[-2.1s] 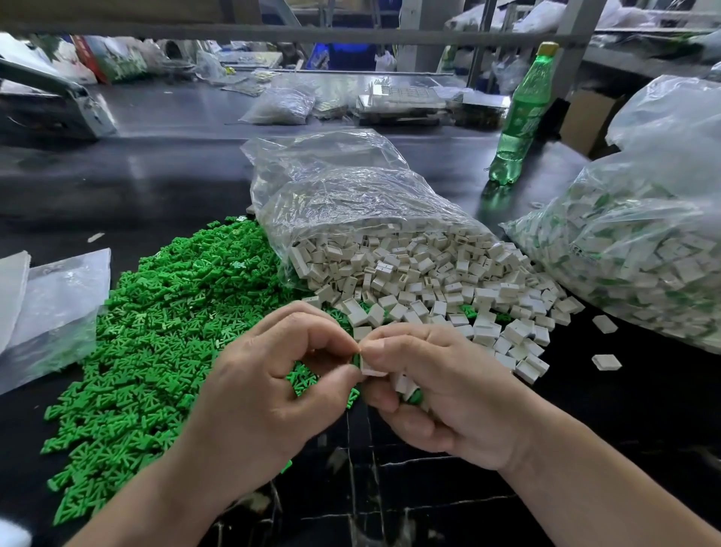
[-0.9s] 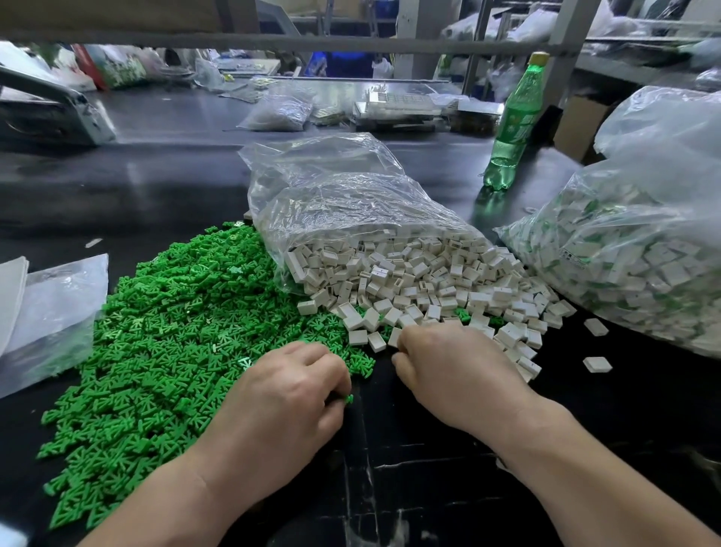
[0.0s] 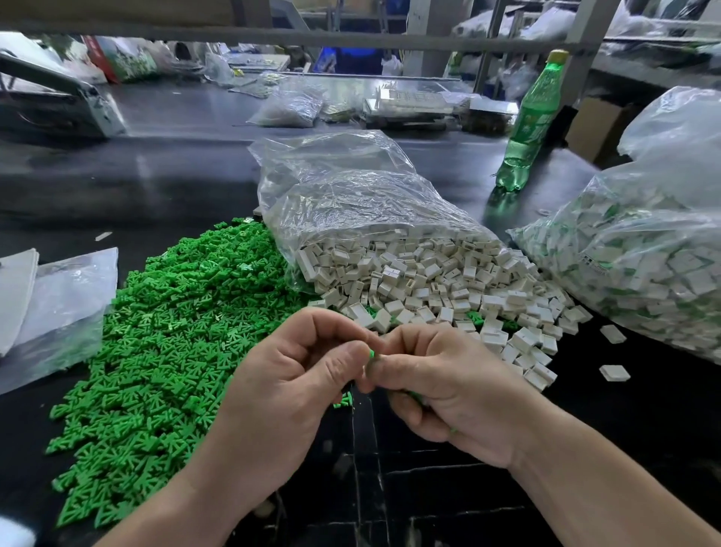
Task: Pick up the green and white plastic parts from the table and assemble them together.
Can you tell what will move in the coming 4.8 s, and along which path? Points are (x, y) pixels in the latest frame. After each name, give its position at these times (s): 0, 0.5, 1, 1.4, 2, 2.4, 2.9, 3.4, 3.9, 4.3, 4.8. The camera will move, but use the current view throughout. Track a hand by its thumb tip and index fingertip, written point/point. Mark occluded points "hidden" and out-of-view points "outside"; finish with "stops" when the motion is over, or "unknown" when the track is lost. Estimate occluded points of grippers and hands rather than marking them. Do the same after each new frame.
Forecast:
handful of assembled green and white parts: (415, 397) hidden hidden hidden hidden hidden hidden hidden hidden (408, 379) (452, 338)
white plastic housing: (375, 359) (370, 353) (370, 353) (363, 375) (365, 406) (368, 402) hidden hidden hidden (381, 345) (445, 317)
green plastic clip: (370, 353) (354, 346) (363, 347) (356, 371) (361, 399) hidden hidden hidden hidden (370, 345) (456, 308)
left hand: (364, 351)/(371, 345) (347, 339)/(352, 337) (354, 352)/(357, 353) (353, 368)/(357, 380) (356, 398)/(361, 403) (368, 394)/(367, 397) (352, 339)/(356, 360) (288, 291)/(382, 345) (304, 305)/(376, 387) (374, 362)/(377, 337) (366, 364)/(353, 327)
right hand: (359, 378)/(370, 377) (360, 360)/(339, 351) (361, 360)/(361, 379) (355, 384)/(374, 405) (354, 412)/(389, 426) (355, 410)/(387, 423) (360, 335)/(361, 371) (309, 406)/(311, 442) (301, 416)/(291, 429) (375, 344)/(374, 364) (448, 277)/(433, 308)

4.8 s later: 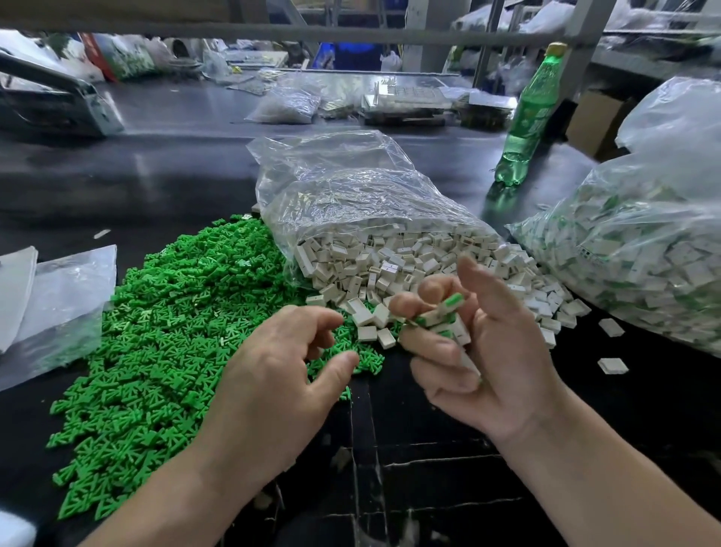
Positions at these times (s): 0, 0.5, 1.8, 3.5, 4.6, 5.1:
handful of assembled green and white parts: (448, 330) hidden (449, 367) hidden hidden hidden
white plastic housing: (386, 337) (393, 346) (410, 329) (367, 342) hidden hidden
left hand: (364, 358)/(350, 321) (350, 379)/(341, 362) (370, 401)/(366, 370) (349, 340)/(353, 342) (320, 306)/(382, 371) (317, 298)/(379, 361)
right hand: (444, 270)/(429, 301) (379, 345)/(382, 338) (401, 316)/(390, 327) (362, 349)/(360, 365) (307, 397)/(297, 424) unknown

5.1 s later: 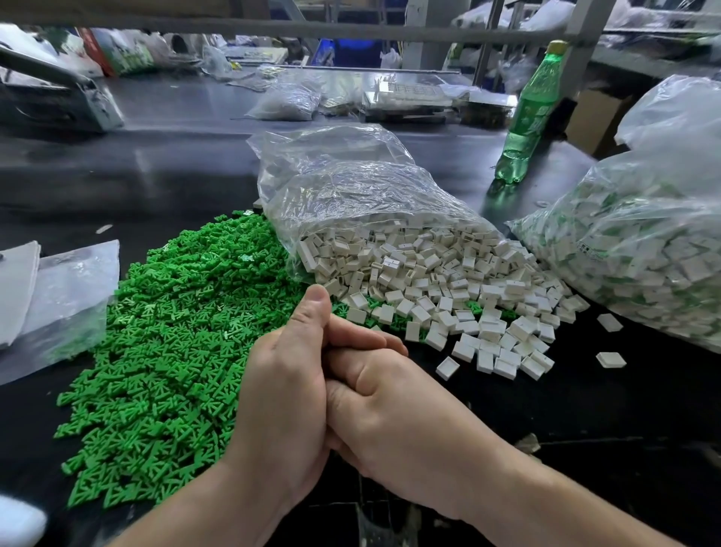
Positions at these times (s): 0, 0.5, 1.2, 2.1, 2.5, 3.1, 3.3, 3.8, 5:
handful of assembled green and white parts: hidden (405, 372) (449, 326) (418, 344) (408, 349) (446, 338) (477, 310) (438, 362) (416, 364)
white plastic housing: hidden (367, 332) (446, 304) hidden hidden hidden hidden hidden hidden
green plastic clip: hidden (360, 333) (429, 316) hidden hidden hidden hidden hidden hidden
white plastic housing: hidden hidden hidden hidden hidden hidden (458, 274) (394, 317) (375, 315)
green plastic clip: hidden hidden (394, 361) (394, 361) (394, 361) (394, 361) (386, 357) (367, 346) (369, 322)
left hand: (322, 290)/(382, 351) (369, 342)/(373, 318) (370, 340)/(362, 292) (351, 337)/(352, 312) (359, 357)/(348, 355) (387, 340)/(374, 303) (392, 388)/(403, 365) (362, 354)/(369, 334) (364, 330)/(362, 307)

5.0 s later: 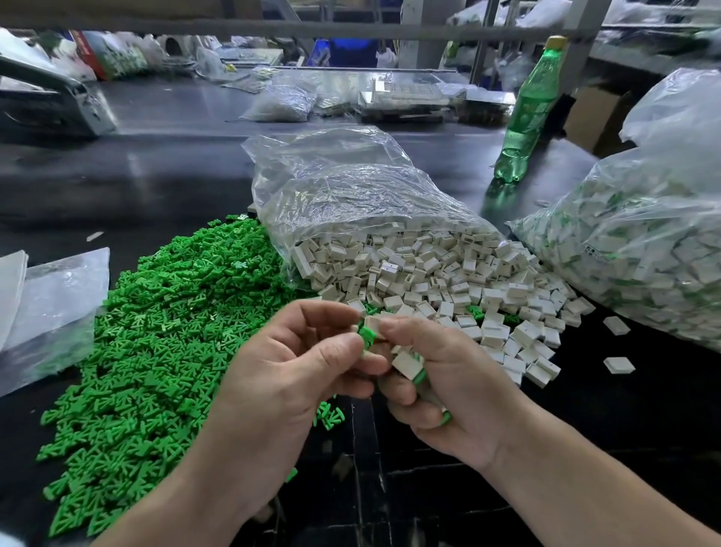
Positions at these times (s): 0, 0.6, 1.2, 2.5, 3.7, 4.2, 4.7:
handful of assembled green and white parts: (417, 377) (407, 396) (406, 408) (411, 394) (403, 394) (347, 465) (342, 454)
white plastic housing: (373, 325) (361, 352) (357, 367) (360, 346) (358, 339) (330, 365) (299, 395)
green plastic clip: (366, 335) (347, 351) (349, 370) hidden (350, 338) (320, 366) (287, 398)
left hand: (361, 343)/(358, 318) (341, 355)/(344, 339) (350, 371)/(352, 355) (351, 331)/(385, 326) (351, 335)/(373, 315) (302, 310)/(389, 367) (248, 276)/(384, 343)
right hand: (373, 327)/(370, 342) (365, 347)/(366, 371) (362, 356)/(367, 382) (362, 345)/(336, 355) (359, 333)/(355, 375) (306, 399)/(316, 446) (299, 387)/(303, 424)

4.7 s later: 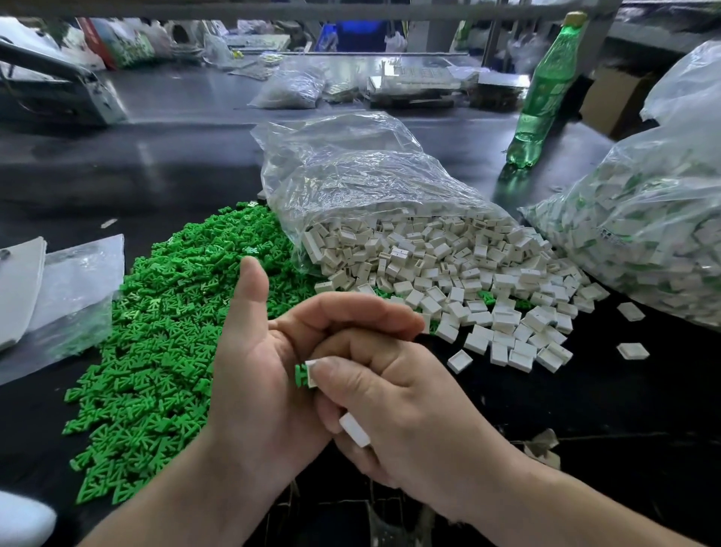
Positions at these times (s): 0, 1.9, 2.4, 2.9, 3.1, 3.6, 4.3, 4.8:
handful of assembled green and white parts: (355, 430) (538, 256) hidden hidden hidden hidden hidden hidden
left hand: (262, 256)/(396, 323) (381, 343)/(388, 325) (398, 359)/(404, 353) (366, 349)/(330, 323) (370, 376)/(307, 312) (348, 367)/(338, 347) (360, 351)/(363, 344) (359, 331)/(367, 309)
right hand: (312, 365)/(316, 401) (492, 208)/(515, 190) unknown

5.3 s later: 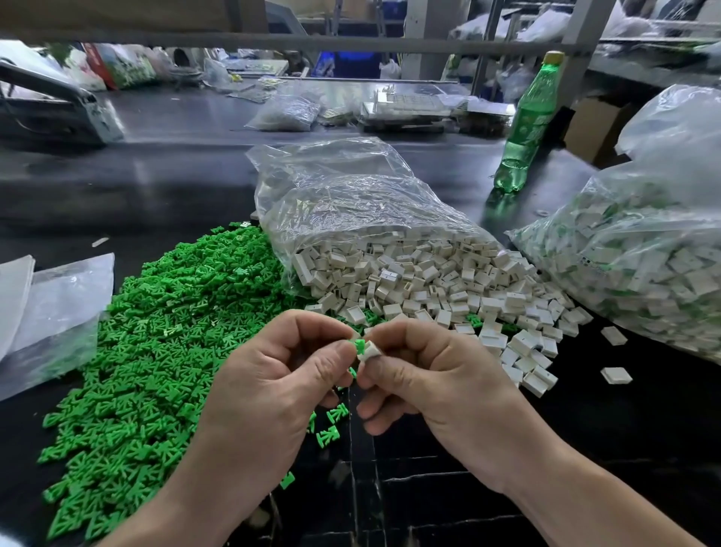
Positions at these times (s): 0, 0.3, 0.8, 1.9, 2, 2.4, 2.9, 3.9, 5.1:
white plastic housing: (371, 353) (371, 353) (364, 375) (356, 360) (356, 358) (374, 366) hidden hidden hidden
green plastic clip: (358, 345) (361, 350) (357, 374) (351, 360) (351, 358) (363, 363) hidden hidden hidden
white plastic housing: hidden hidden hidden hidden hidden hidden (381, 385) (378, 367) (363, 362)
left hand: (350, 356)/(355, 342) (361, 355)/(356, 349) (364, 349)/(387, 361) (361, 355)/(378, 346) (355, 351)/(377, 339) (357, 375)/(360, 354) (359, 414)/(326, 387) (344, 363)/(346, 346) (350, 351)/(355, 350)
right hand: (366, 365)/(354, 350) (365, 359)/(355, 352) (362, 372)/(360, 401) (356, 356)/(352, 384) (357, 346)/(353, 381) (366, 358)/(377, 389) (413, 328)/(415, 320) (378, 367)/(356, 344) (368, 355)/(368, 395)

